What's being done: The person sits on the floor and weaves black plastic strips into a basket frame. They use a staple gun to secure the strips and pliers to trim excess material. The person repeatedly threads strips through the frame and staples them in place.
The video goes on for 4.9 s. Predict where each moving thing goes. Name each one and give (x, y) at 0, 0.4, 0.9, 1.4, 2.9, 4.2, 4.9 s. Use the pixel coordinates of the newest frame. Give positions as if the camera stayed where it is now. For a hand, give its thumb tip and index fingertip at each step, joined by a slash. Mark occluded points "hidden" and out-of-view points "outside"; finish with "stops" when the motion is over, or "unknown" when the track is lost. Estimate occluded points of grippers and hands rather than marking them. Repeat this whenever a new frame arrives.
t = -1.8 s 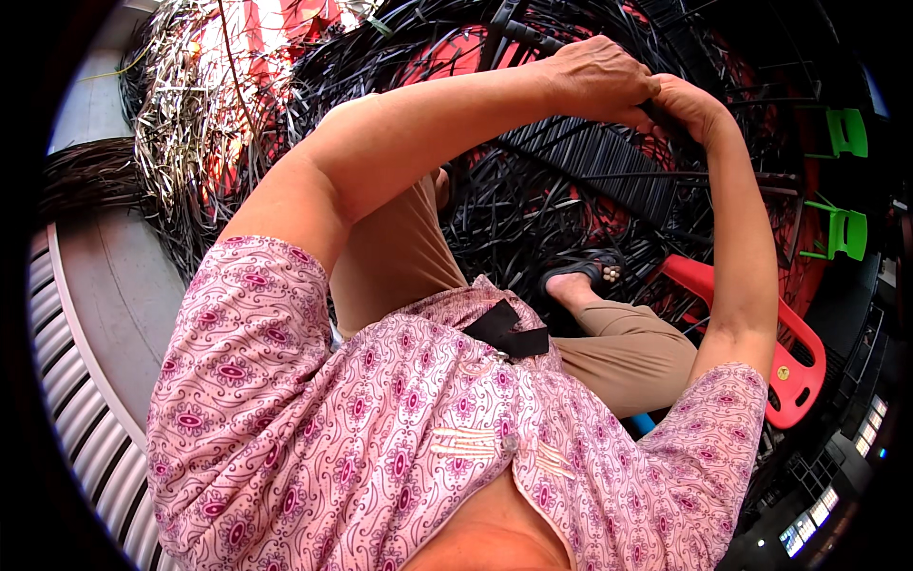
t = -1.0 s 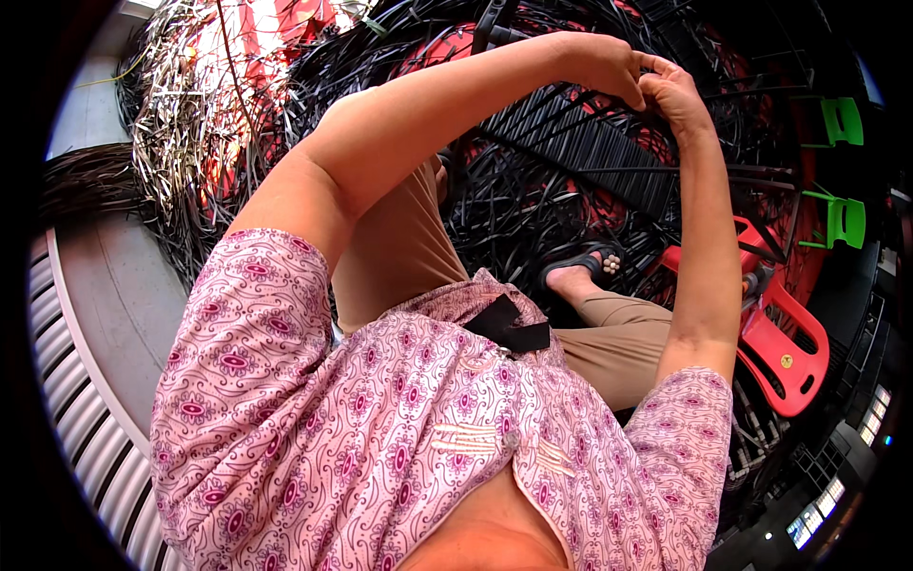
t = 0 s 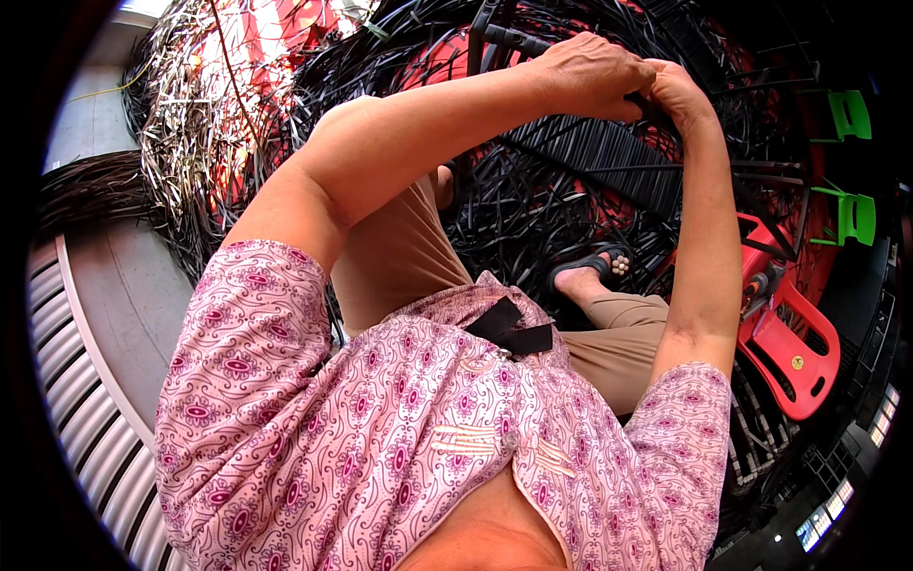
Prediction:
black metal basket frame with woven panel: (611, 140) (610, 141) (606, 141) (605, 139) (694, 180) (680, 190) (642, 158)
long black plastic weaving strip: (642, 94) (644, 81) (652, 85) (655, 89) (762, 361) (697, 469) (589, 383)
left hand: (634, 114)/(637, 88) (628, 112)/(626, 82) (625, 115)/(627, 98) (627, 113)/(630, 95) (644, 108)/(635, 89) (636, 123)/(628, 98) (652, 93)/(653, 68)
right hand: (630, 80)/(622, 70) (654, 61)/(658, 32) (668, 60)/(672, 27) (673, 61)/(673, 26) (781, 374)/(782, 369) (738, 412)/(734, 409) (563, 289)/(560, 261)

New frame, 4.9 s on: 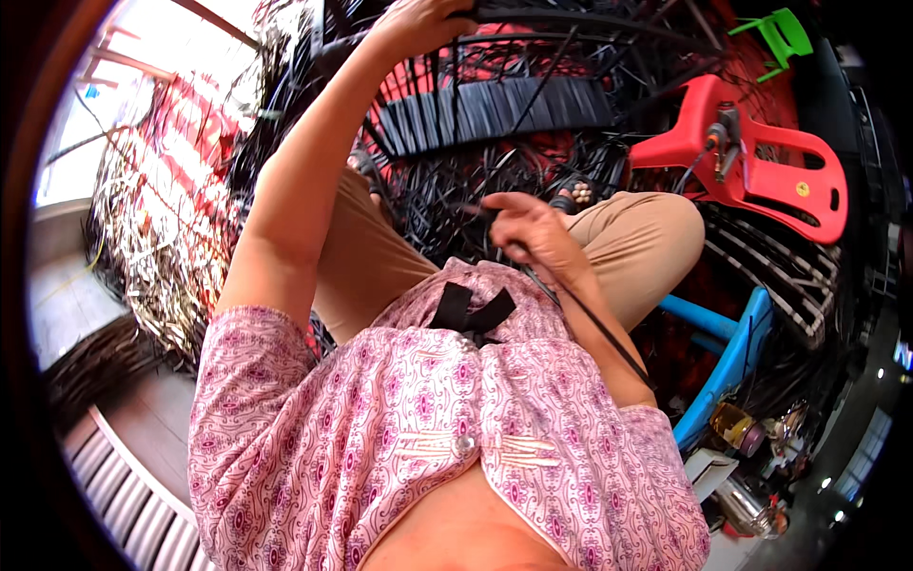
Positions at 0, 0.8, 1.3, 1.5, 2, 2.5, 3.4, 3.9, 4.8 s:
black metal basket frame with woven panel: (506, 79) (502, 69) (488, 59) (484, 61) (485, 61) (489, 55) (465, 67) stops
long black plastic weaving strip: (578, 304) (556, 194) (505, 95) (502, 92) (495, 91) (508, 51) (483, 38) stops
left hand: (473, 22)/(466, 3) (479, 24)/(469, 10) (479, 32)/(470, 19) (480, 29)/(469, 24) (487, 38)/(468, 32) (485, 27)/(470, 23) (464, 31)/(457, 24) (466, 22)/(454, 24) (469, 15)/(455, 14)
right hand: (500, 228)/(485, 206) (534, 145)/(516, 136) (510, 111)/(491, 144) (514, 112)/(502, 143) (508, 116)/(507, 143) (521, 75)/(518, 73) (487, 43)/(473, 51) stops

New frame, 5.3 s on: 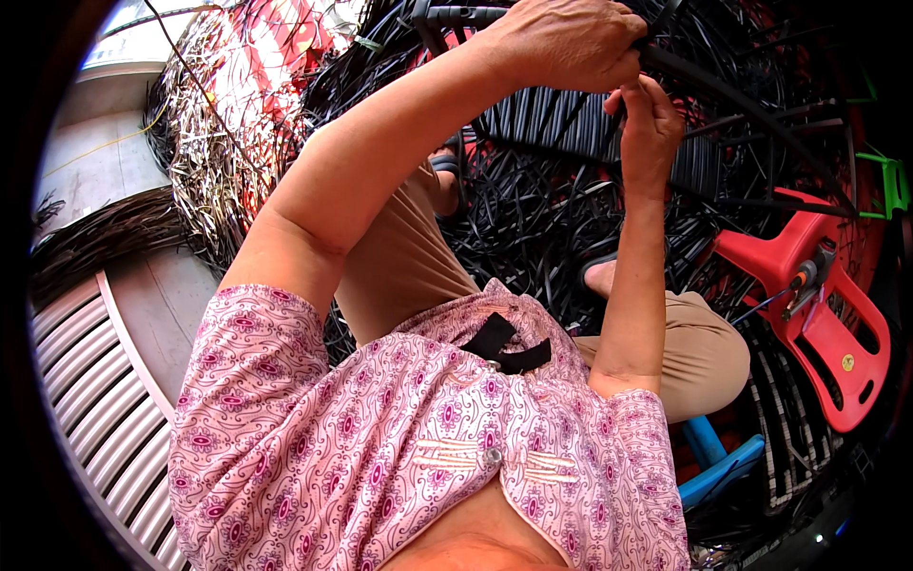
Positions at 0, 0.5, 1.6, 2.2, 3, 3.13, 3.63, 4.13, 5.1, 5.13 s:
black metal basket frame with woven panel: (606, 107) (691, 129) (641, 117) (627, 115) (607, 112) (607, 112) (608, 112) (608, 113) (650, 111) (656, 110)
long black plastic weaving strip: (629, 89) (610, 185) (606, 218) (584, 238) (585, 228) (586, 227) (589, 228) (593, 230) (626, 218) (631, 215)
grey and red pneumatic staple gun: (806, 283) (806, 283) (836, 292) (724, 208) (668, 175) (668, 174) (664, 173) (663, 175) (817, 276) (816, 283)
left hand: (629, 52)/(612, 36) (629, 50)/(615, 35) (626, 50)/(612, 31) (631, 49)/(611, 39) (631, 53)/(611, 38) (632, 51)/(612, 36) (630, 49)/(611, 36) (631, 49)/(614, 35) (646, 67)/(630, 26) (642, 66)/(627, 28)
right hand: (625, 78)/(614, 85) (801, 175)/(795, 170) (836, 283)/(842, 281) (716, 229)/(759, 187) (679, 202)/(708, 146) (676, 203)/(709, 145) (677, 197)/(707, 142) (681, 189)/(704, 147) (807, 285)/(819, 285) (805, 283)/(818, 283)

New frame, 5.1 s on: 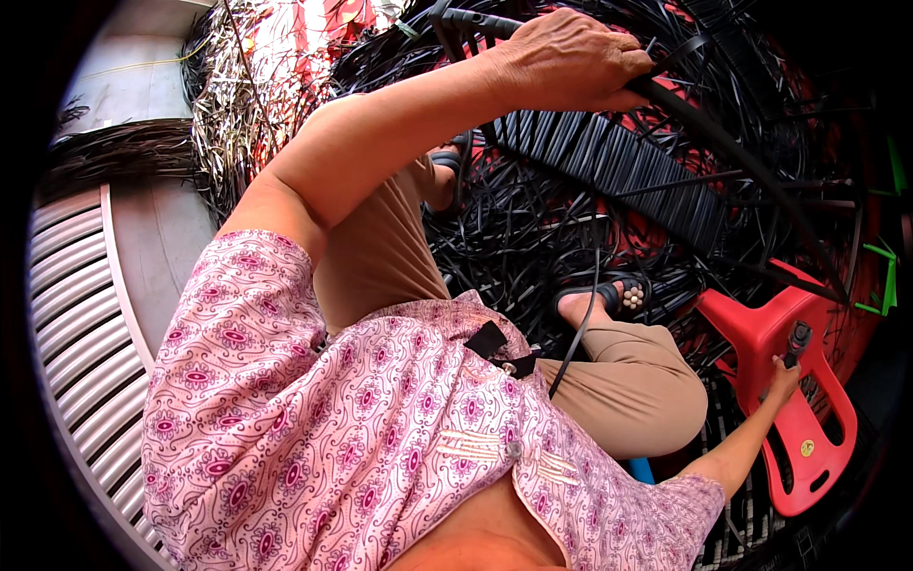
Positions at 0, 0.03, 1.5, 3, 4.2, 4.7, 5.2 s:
black metal basket frame with woven panel: (642, 150) (649, 150) (635, 155) (636, 144) (611, 134) (601, 130) (630, 111)
long black plastic weaving strip: (595, 250) (600, 248) hidden (674, 332) (655, 71) (652, 74) (607, 160)
left hand: (646, 106)/(640, 63) (643, 104)/(638, 64) (648, 126)/(647, 106) (657, 44)/(648, 28) (640, 45)/(640, 33) (643, 39)/(644, 24) outside

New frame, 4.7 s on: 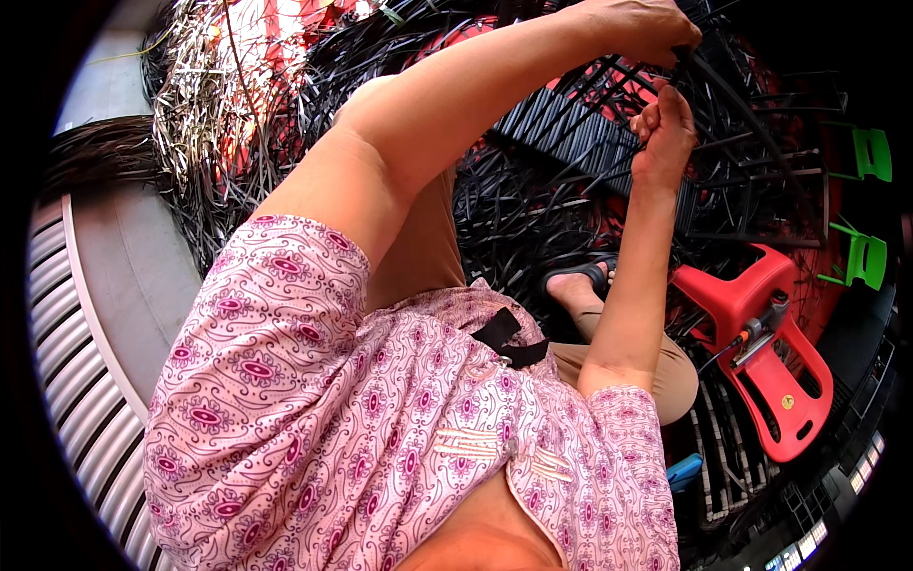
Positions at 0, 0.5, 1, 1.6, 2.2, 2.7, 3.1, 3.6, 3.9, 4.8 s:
black metal basket frame with woven panel: (621, 128) (632, 109) (622, 91) (622, 89) (664, 88) (710, 128) (686, 92) (645, 6) (666, 11) (665, 5)
long black plastic weaving strip: (668, 83) (602, 152) (587, 115) (588, 115) (630, 129) (686, 216) (685, 169) (669, 27) (677, 32) (668, 33)
left hand: (667, 54)/(669, 40) outside (550, 93)/(564, 75) (554, 93)/(567, 75) (604, 85)/(612, 67) (682, 60)/(671, 32) (633, 12)/outside outside outside outside
right hand: (670, 87)/(655, 87) (600, 160)/(591, 159) (587, 120)/(578, 121) (588, 115)/(584, 114) (633, 131)/(620, 135) (686, 226)/(671, 224) (688, 178)/(674, 176) (671, 27)/(657, 31) (679, 36)/(664, 35) (674, 40)/(658, 38)

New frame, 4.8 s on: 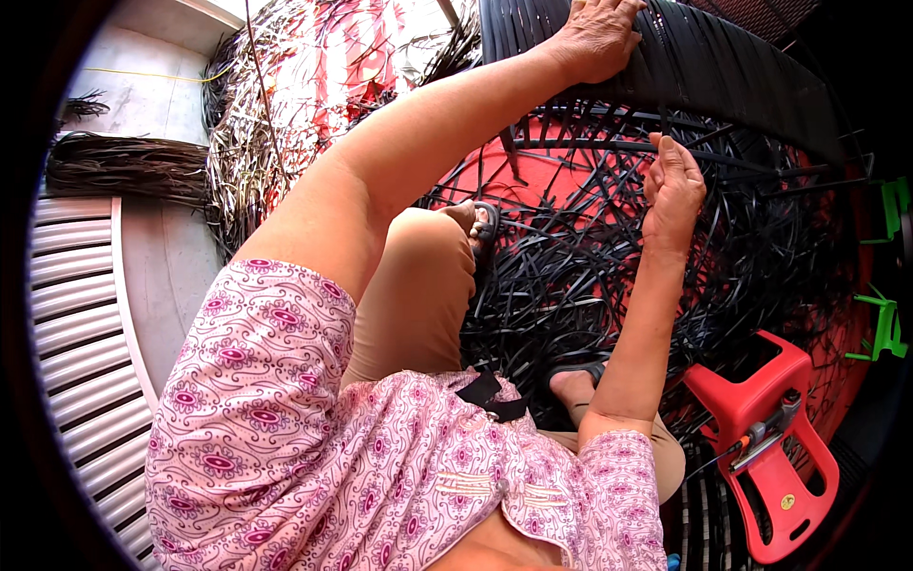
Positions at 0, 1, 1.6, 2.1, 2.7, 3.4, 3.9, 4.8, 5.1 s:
black metal basket frame with woven panel: (663, 93) (650, 99) (634, 97) (598, 71) (602, 101) (612, 191) (602, 198) (598, 202) (597, 194)
long black plastic weaving strip: (663, 128) (663, 130) (627, 146) (611, 109) (668, 70) (617, 184) (618, 191) (623, 201) (616, 202)
left hand: (635, 36)/outside (637, 34)/(640, 2) (632, 20)/outside outside outside (542, 107)/(546, 98) (538, 111)/(543, 101) (538, 104)/(547, 94) (606, 110)/(605, 110)
right hand: (668, 137)/(654, 135) (668, 141)/(651, 138) (621, 157)/(620, 151) (607, 117)/(606, 122) (671, 72)/(674, 98) (622, 187)/(629, 199) (620, 193)/(616, 188) (622, 204)/(619, 203) (613, 201)/(611, 206)

